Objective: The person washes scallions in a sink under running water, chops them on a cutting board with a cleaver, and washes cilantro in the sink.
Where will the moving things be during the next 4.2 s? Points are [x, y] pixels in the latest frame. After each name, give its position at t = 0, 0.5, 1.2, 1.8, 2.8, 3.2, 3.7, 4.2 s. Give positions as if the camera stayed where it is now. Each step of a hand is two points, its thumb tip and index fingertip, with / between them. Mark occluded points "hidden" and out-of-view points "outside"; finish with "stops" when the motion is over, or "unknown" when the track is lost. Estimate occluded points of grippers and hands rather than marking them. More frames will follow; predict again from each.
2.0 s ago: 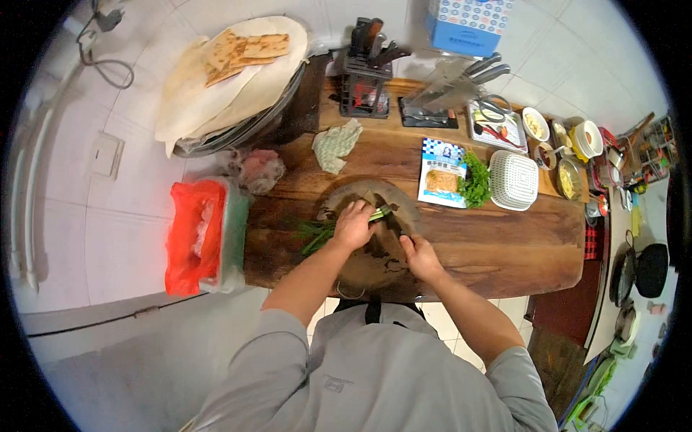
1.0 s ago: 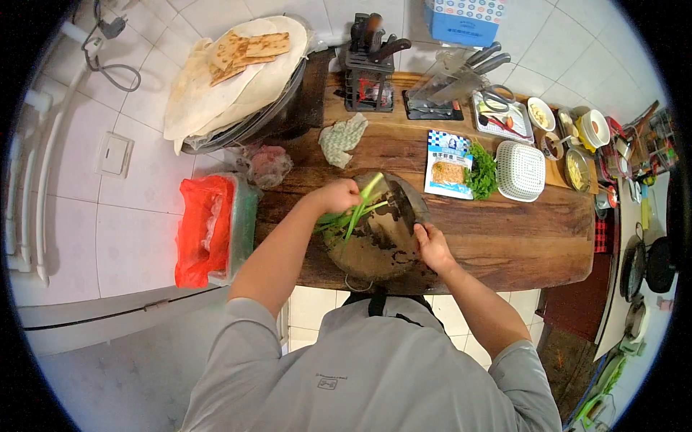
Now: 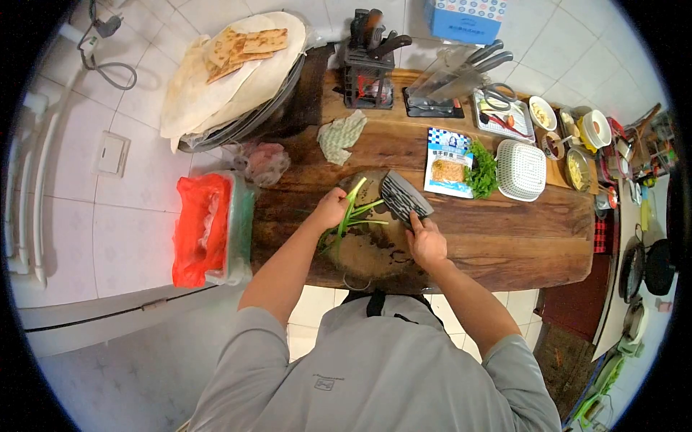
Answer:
small bunch of scallions: [346, 212] [345, 212] [358, 246] [369, 254] stops
bunch of long scallions: hidden [348, 222] [348, 222] [361, 214] [365, 228] [376, 227] [375, 232] [481, 170]
left hand: [346, 200]/[343, 197] [350, 219]/[349, 208] [333, 256]/[334, 243] [354, 222]/[350, 207] [340, 230]/[343, 220] [365, 230]/[365, 205] [367, 244]/[366, 235] [462, 169]/[462, 165]
right hand: [409, 233]/[415, 213] [399, 232]/[403, 209] [384, 248]/[390, 244] [379, 228]/[380, 212] [395, 227]/[396, 225] [393, 230]/[397, 231] [399, 234]/[401, 233] [515, 175]/[512, 169]

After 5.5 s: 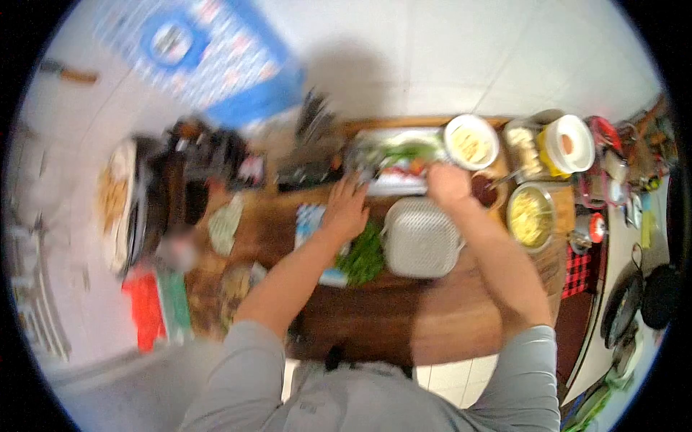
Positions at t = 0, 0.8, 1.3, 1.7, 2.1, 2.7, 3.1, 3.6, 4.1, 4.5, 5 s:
cleaver with patterned blade: [263, 281] [270, 291] [239, 322] [238, 326] [241, 323] [264, 319] [259, 321] [252, 319] stops
small bunch of scallions: hidden [261, 330] [245, 302] [248, 299] [253, 296] [258, 295] stops
left hand: [366, 208]/[363, 186] [252, 339]/[251, 332] [233, 325]/[222, 307] [230, 322]/[230, 313] [227, 317]/[227, 308] [249, 308]/[244, 300] stops
right hand: [434, 178]/[435, 176] [280, 329]/[277, 314] [233, 340]/[243, 329] [233, 343]/[245, 338] [240, 343]/[253, 340] [262, 341]/[277, 338] [255, 340]/[270, 334] [249, 337]/[263, 336] stops

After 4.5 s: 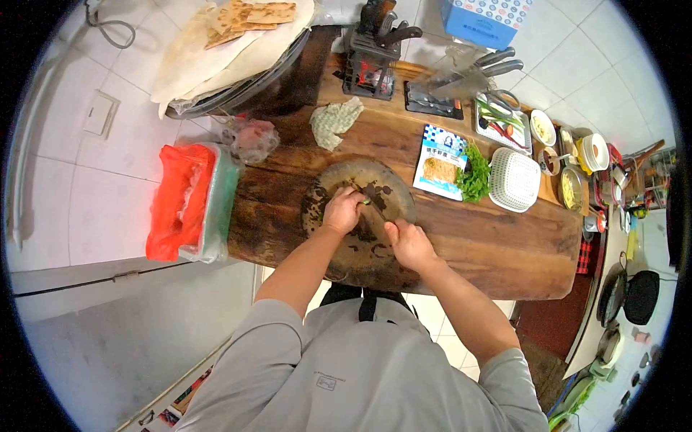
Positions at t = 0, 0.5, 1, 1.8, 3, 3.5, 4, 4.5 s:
left hand: [359, 205]/[360, 199] [359, 206]/[357, 202] [355, 207]/[359, 201] [355, 207]/[356, 203] [352, 213]/[351, 207] stops
right hand: [388, 224]/[396, 230] [387, 223]/[394, 229] [383, 227]/[393, 234] [382, 225]/[390, 231] [378, 234]/[388, 239] stops

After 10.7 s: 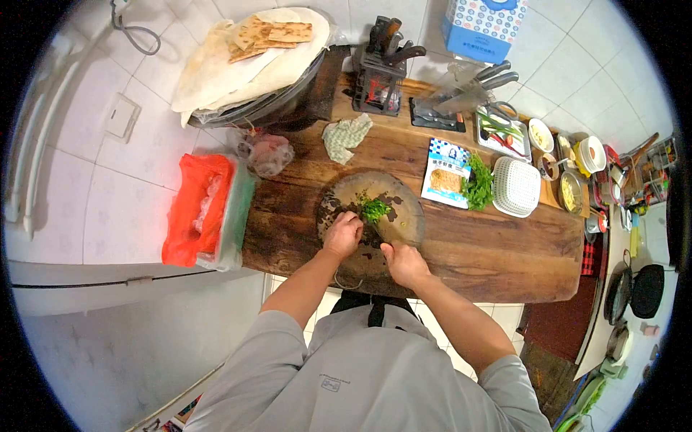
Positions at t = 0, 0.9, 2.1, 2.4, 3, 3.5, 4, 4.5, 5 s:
cleaver with patterned blade: [375, 232] [368, 234] [366, 236] [364, 237] [362, 238] [365, 238] [368, 226] [379, 230] [405, 232]
left hand: [360, 228]/[359, 226] [352, 230]/[355, 227] [345, 232]/[346, 230] [344, 234]/[345, 232] [344, 234]/[342, 233] [336, 236]/[335, 233] [340, 235]/[341, 228] [351, 210]/[356, 197] [394, 226]/[395, 208]
right hand: [384, 245]/[395, 251] [379, 247]/[389, 253] [377, 254]/[386, 258] [372, 255]/[383, 260] [375, 253]/[384, 258] [373, 255]/[382, 259] [390, 241]/[399, 247] [401, 248]/[410, 251] [417, 256]/[414, 241]

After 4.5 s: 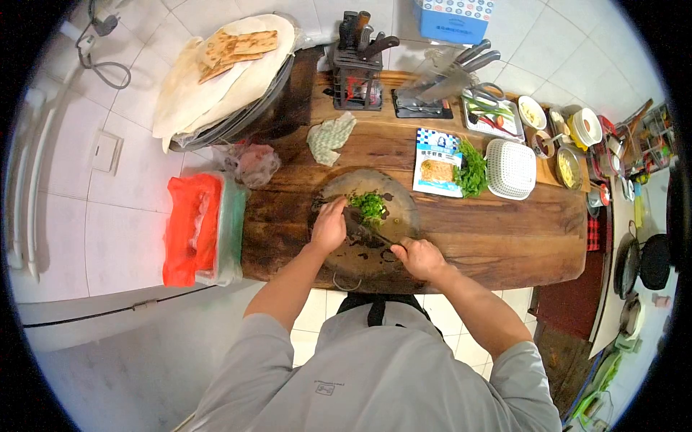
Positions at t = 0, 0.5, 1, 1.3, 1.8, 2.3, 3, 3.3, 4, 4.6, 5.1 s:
cleaver with patterned blade: [370, 231] [395, 231] [403, 228] [408, 221] [396, 217] [395, 204] [405, 216] [378, 238] [364, 252] [377, 253] [377, 253]
left hand: [341, 213]/[345, 199] [385, 225]/[384, 206] [384, 226]/[380, 201] [366, 210]/[357, 186] [375, 225]/[362, 187] [362, 209]/[363, 187] [358, 214]/[371, 198] [351, 192]/[349, 186] [357, 227]/[349, 231] [361, 216]/[355, 217] [449, 156]/[445, 153]
right hand: [394, 247]/[404, 248] [411, 254]/[407, 238] [424, 255]/[419, 239] [412, 254]/[416, 238] [392, 239]/[396, 227] [402, 225]/[399, 227] [424, 233]/[418, 238] [405, 264]/[401, 244] [379, 253]/[378, 245] [402, 233]/[402, 231] [472, 150]/[471, 149]

